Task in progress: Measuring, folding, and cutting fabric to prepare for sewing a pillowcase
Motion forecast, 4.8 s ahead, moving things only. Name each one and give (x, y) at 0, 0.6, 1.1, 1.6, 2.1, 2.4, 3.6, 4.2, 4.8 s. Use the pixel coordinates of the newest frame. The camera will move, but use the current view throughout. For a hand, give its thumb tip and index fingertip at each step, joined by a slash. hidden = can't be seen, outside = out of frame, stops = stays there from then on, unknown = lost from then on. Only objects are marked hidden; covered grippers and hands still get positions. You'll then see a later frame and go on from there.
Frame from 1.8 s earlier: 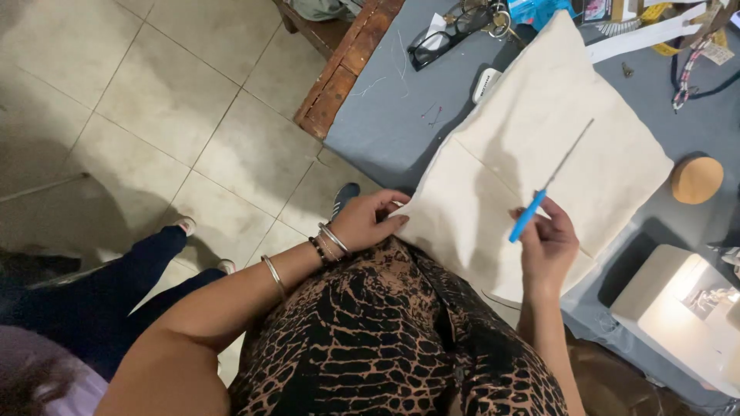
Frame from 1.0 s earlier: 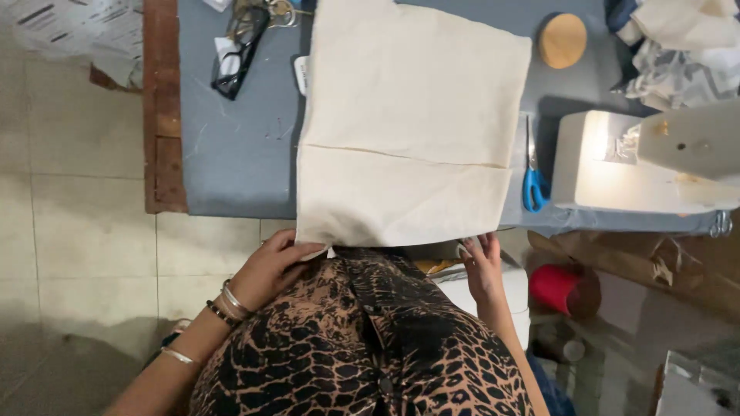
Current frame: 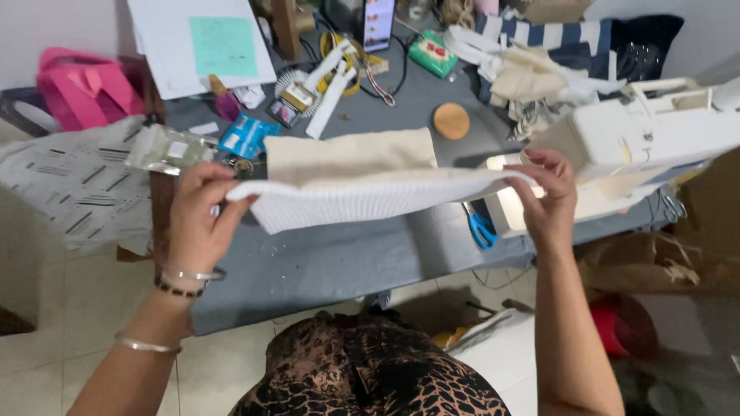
white and cream pillowcase: (364, 185) (359, 78) (278, 127) (346, 199) (344, 197) (349, 196) (377, 176) stops
bunch of sewing pins: (261, 246) (261, 246) (261, 246) (261, 246) (261, 246) (261, 246) (261, 246) (261, 246) (285, 249)
left hand: (254, 199)/(248, 188) outside outside (408, 107)/(408, 71) (270, 281)/(257, 290) (255, 274)/(253, 287) (369, 196)/(365, 181) (289, 278)/(282, 264) (288, 267)/(278, 252)
right hand: (504, 182)/(509, 172) (657, 12)/(653, 8) (535, 173)/(534, 157) (451, 253)/(452, 251) (447, 226)/(450, 233) (456, 223)/(463, 228) (342, 289)/(338, 290) (322, 267)/(323, 266) (294, 246)/(296, 240)

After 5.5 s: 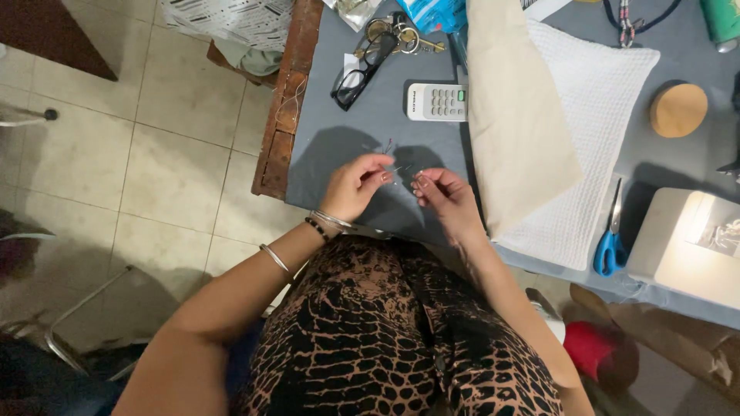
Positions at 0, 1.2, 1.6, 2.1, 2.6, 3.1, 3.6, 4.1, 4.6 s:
bunch of sewing pins: (399, 173) (324, 181) (320, 181) (351, 184) (350, 173) (370, 192) (361, 198) (349, 213) (349, 180)
left hand: (390, 176)/(391, 167) (344, 177)/(349, 175) (336, 182)/(345, 172) (352, 181)/(356, 171) (357, 174)/(360, 168) (372, 191)/(374, 187) (364, 192)/(368, 189) (351, 217)/(360, 210) (353, 182)/(364, 179)
right hand: (417, 179)/(418, 176) (347, 179)/(338, 178) (346, 168)/(333, 162) (358, 189)/(374, 174) (409, 175)/(410, 168) (402, 192)/(405, 182) (374, 198)/(380, 192) (352, 209)/(353, 186) (394, 147)/(388, 137)

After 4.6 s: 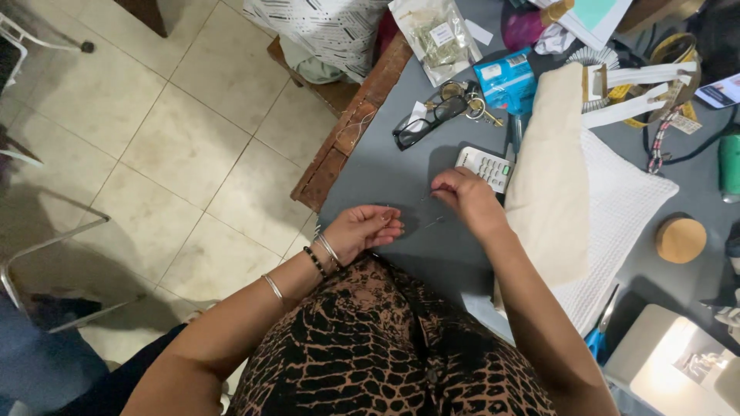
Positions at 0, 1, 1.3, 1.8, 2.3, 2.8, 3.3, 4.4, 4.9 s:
white and cream pillowcase: (569, 214) (569, 214) (569, 214) (569, 214) (569, 214) (569, 214) (569, 214) (535, 219) (539, 219)
bunch of sewing pins: (390, 211) hidden hidden hidden hidden (361, 169) stops
left hand: (390, 214)/(399, 213) (379, 170)/(390, 164) (379, 169)/(389, 157) (359, 175)/(376, 159) (375, 175)/(389, 167) (383, 203)/(392, 193) (386, 184)/(379, 183) (418, 196)/(411, 202) (412, 233)/(397, 221)
right hand: (435, 193)/(433, 183) (418, 235)/(453, 196) (369, 221)/(409, 171) (397, 192)/(404, 161) (431, 185)/(419, 162) (424, 198)/(431, 185) (411, 192)/(420, 192) (538, 304)/(536, 291) (536, 316)/(580, 309)

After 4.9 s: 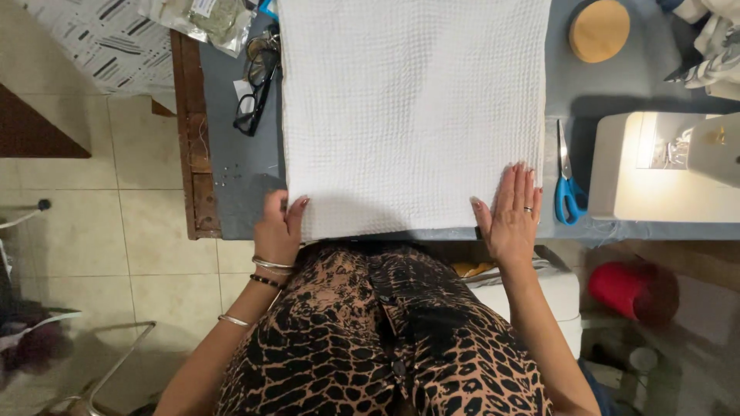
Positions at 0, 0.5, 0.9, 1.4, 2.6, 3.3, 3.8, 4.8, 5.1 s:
white and cream pillowcase: (414, 110) (416, 117) (421, 112) (430, 100) (427, 168) (416, 156) (420, 159) stops
left hand: (303, 201)/(291, 198) (407, 238)/(420, 220) (426, 223)/(437, 211) (310, 187)/(318, 181) (366, 96)/(361, 69) (473, 247)/(448, 210) (456, 257)/(446, 247) (454, 103)/(462, 86) (456, 94)/(461, 80)
right hand: (473, 203)/(511, 171) (446, 245)/(456, 208) (446, 231)/(447, 207) (560, 172)/(553, 166) (552, 96)/(562, 76) (483, 171)/(492, 141) (447, 173)/(467, 121) (473, 130)/(476, 110) (477, 115)/(490, 86)

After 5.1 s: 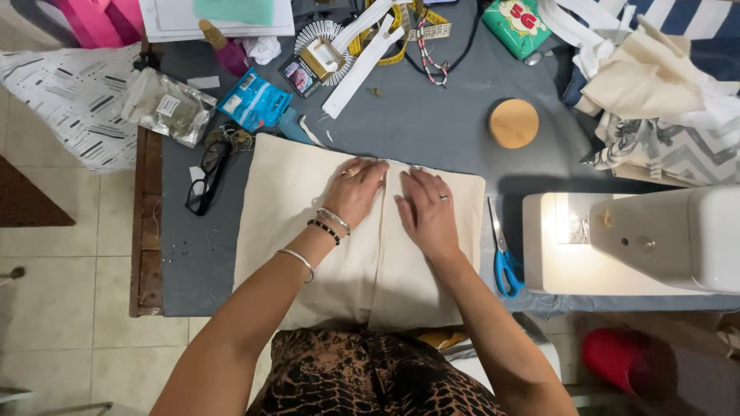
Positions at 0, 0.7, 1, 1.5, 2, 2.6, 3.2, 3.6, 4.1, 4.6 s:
white and cream pillowcase: (361, 237) (361, 237) (361, 237) (361, 237) (369, 238) (377, 185) (370, 192) stops
left hand: (385, 178)/(388, 166) (409, 209)/(398, 164) (412, 212)/(407, 170) (399, 218)/(398, 181) (265, 158)/(250, 153) (261, 80)/(234, 110) (363, 306)/(382, 297) (405, 301)/(415, 285) (405, 307)/(409, 294) (383, 307)/(389, 295)
right hand: (400, 197)/(408, 173) (432, 186)/(460, 159) (436, 195)/(468, 169) (407, 346)/(401, 325) (481, 199)/(508, 184) (512, 118)/(513, 102) (397, 275)/(401, 247) (429, 284)/(425, 260) (434, 278)/(464, 252) (404, 300)/(403, 269)

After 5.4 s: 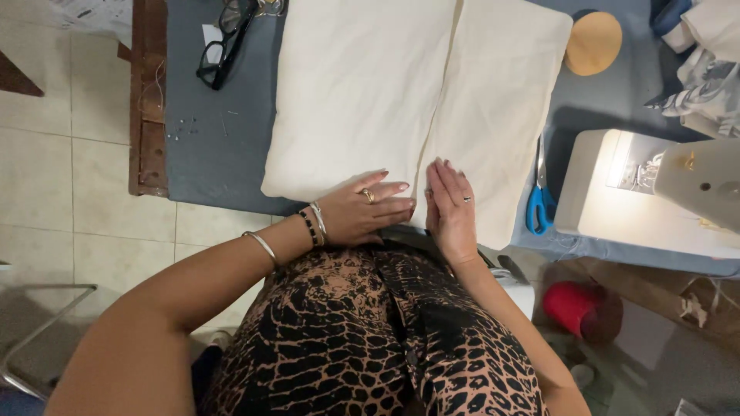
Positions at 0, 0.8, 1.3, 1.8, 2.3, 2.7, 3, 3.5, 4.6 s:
blue-handled scissors: (540, 191) (540, 191) (540, 191) (540, 191) (534, 187) (538, 189) (536, 188) (533, 200) (411, 245)
left hand: (386, 243)/(416, 212) (403, 199)/(403, 188) (422, 193)/(421, 183) (415, 185)/(413, 184) (433, 183)/(435, 179) (398, 179)/(400, 176) (386, 178)/(390, 173) (420, 189)/(410, 189) (403, 194)/(404, 193)
right hand: (430, 187)/(433, 165) (398, 204)/(426, 167) (429, 202)/(445, 175) (430, 204)/(444, 177) (529, 224)/(536, 205) (524, 228)/(542, 218) (516, 224)/(540, 210) (520, 234)/(540, 216) (405, 262)/(396, 268)

